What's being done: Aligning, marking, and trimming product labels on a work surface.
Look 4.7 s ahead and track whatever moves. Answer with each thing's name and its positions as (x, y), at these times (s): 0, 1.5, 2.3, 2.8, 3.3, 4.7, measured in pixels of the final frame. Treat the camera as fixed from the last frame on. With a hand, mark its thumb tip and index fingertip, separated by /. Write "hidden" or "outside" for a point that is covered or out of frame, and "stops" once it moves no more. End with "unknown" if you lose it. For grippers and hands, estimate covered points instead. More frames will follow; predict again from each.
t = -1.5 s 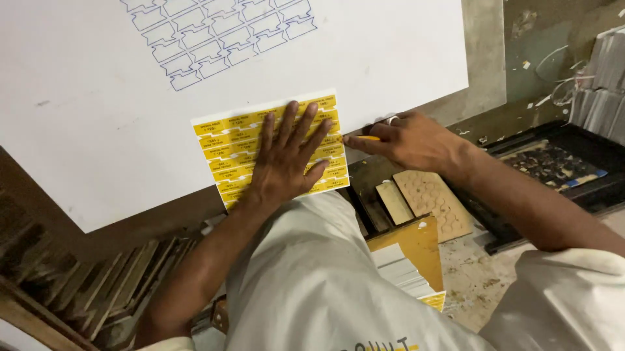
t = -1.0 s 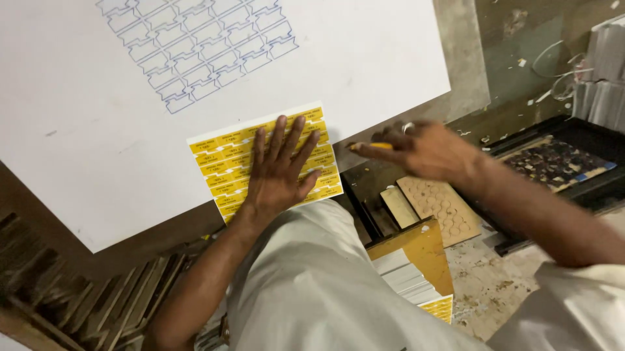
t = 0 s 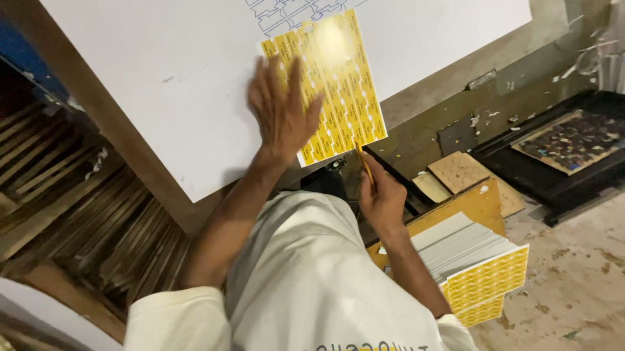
yellow label sheet: (324, 88) (317, 78) (332, 76) (339, 79) (342, 84) (336, 107)
yellow utility knife: (365, 164) (347, 157) (362, 146) (355, 145) (364, 146) (377, 175)
left hand: (323, 101)/(299, 63) (336, 127)/(335, 85) (337, 125)/(345, 85) (339, 137)/(349, 89) (341, 139)/(352, 93) (332, 151)/(352, 121)
right hand: (366, 170)/(368, 152) (352, 173)/(348, 148) (379, 163)/(356, 143) (368, 154)/(343, 143) (393, 149)/(358, 143) (394, 193)/(385, 172)

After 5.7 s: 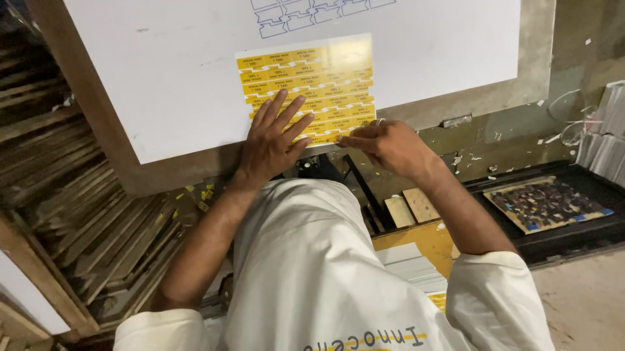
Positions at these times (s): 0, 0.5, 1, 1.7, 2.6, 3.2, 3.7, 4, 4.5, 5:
yellow label sheet: (308, 96) (308, 94) (310, 96) (306, 94) (329, 112) (310, 94) (313, 91) (319, 109) (324, 122) (290, 108)
yellow utility knife: (344, 142) (348, 143) (340, 155) (327, 151) (358, 177) (336, 153) (340, 161) (368, 185) (369, 180) (402, 179)
left hand: (310, 142)/(312, 117) (311, 142)/(314, 117) (311, 143)/(325, 120) (308, 138)/(319, 113) (302, 139)/(326, 130) (311, 138)/(322, 114) (324, 138)/(323, 112) (320, 152)/(330, 130) (320, 161)/(336, 141) (306, 135)/(314, 114)
right hand: (366, 150)/(339, 140) (378, 153)/(341, 140) (344, 184)/(342, 155) (325, 177)/(329, 154) (357, 192)/(365, 173) (335, 177)/(338, 154) (336, 192)/(337, 166) (359, 185)/(367, 179) (347, 173)/(363, 165) (394, 183)/(401, 170)

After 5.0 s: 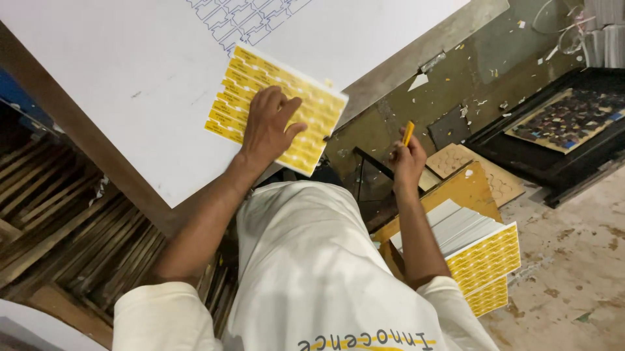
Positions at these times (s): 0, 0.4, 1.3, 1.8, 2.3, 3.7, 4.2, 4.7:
yellow label sheet: (277, 108) (274, 103) (248, 102) (246, 103) (246, 102) (251, 100) stops
yellow utility knife: (406, 137) (355, 112) (299, 114) (293, 113) (293, 113) (314, 104) (323, 102) (304, 104)
left hand: (301, 127)/(300, 105) (291, 131)/(302, 119) (287, 124)/(272, 91) (287, 124)/(276, 92) stops
right hand: (400, 144)/(402, 130) (362, 123)/(357, 100) (311, 140)/(305, 111) (304, 143)/(299, 112) (304, 143)/(301, 111) (341, 110)/(301, 110) (346, 107)/(310, 106) (335, 114)/(298, 100)

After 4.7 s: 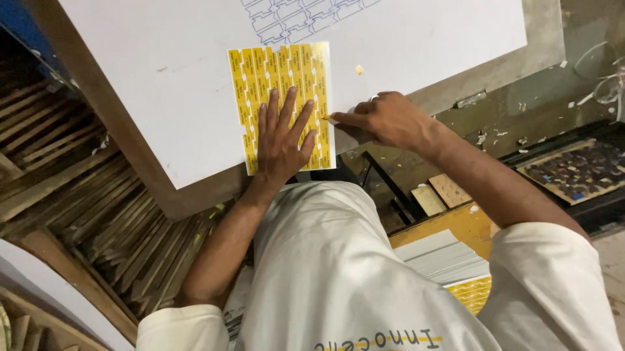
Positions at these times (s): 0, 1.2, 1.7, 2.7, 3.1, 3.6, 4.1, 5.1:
yellow label sheet: (283, 107) (286, 115) (263, 137) (307, 5) (338, 48) (326, 49) stops
yellow utility knife: (336, 120) (385, 108) (374, 102) (356, 256) (354, 297) (354, 302) hidden hidden
small gray block: hidden hidden hidden (370, 276) (370, 276) (370, 276) (364, 270) outside
small blue, green and white block: hidden hidden hidden (365, 252) (365, 252) (360, 252) (328, 214) (215, 81)
left hand: (313, 133)/(311, 101) (311, 147)/(308, 117) (272, 163)/(265, 134) (312, 72)/(294, 46) (368, 146)/(371, 119) (364, 268)/(375, 273) (372, 270)/(381, 270) (203, 75)/(187, 55)
right hand: (363, 133)/(329, 113) (372, 117)/(392, 102) (372, 113)/(378, 105) (348, 257)/(351, 249) (351, 295)/(362, 301) (368, 290)/(383, 290) (365, 280)/(374, 278) outside

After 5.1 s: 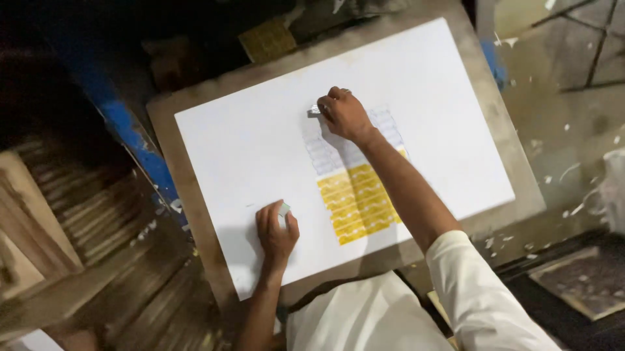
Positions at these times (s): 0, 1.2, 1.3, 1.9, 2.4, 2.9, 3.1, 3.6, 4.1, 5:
small blue, green and white block: (283, 210) (341, 225) (363, 248) (387, 283) (384, 283) (399, 272) (393, 271) (387, 272) (380, 276) (375, 276)
left hand: (287, 214)/(279, 202) (344, 246)/(342, 234) (367, 270)/(373, 256) (411, 327)/(420, 313) (403, 316)/(406, 306) (400, 314)/(398, 302) (410, 314)/(409, 286) (396, 299)/(407, 292) (398, 301)/(396, 286) (395, 312)/(390, 283)
right hand: (327, 117)/(322, 108) (360, 252)/(359, 241) (388, 275)/(386, 266) (427, 324)/(435, 322) (423, 321)/(423, 317) (427, 305)/(426, 303) (428, 311)/(428, 306) (415, 303)/(418, 290) (426, 309)/(424, 300) (425, 321)/(432, 322)

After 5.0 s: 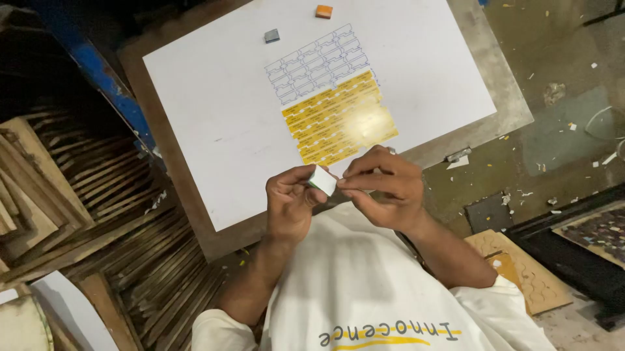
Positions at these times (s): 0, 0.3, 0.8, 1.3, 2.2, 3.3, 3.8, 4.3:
small blue, green and white block: (323, 180) (324, 187) (327, 192) (329, 185) (331, 190) (334, 188) stops
left hand: (321, 192)/(320, 169) (319, 192)/(322, 175) (330, 195)/(328, 184) (329, 192)/(332, 181) (335, 188)/(329, 174) (326, 183)/(328, 175) (333, 188)/(329, 172) (337, 189)/(331, 171)
right hand: (340, 187)/(339, 180) (337, 197)/(334, 191) (345, 198)/(341, 189) (346, 195)/(342, 186) (344, 191)/(340, 184) (347, 197)/(341, 186) (350, 193)/(343, 181) (347, 190)/(345, 182)

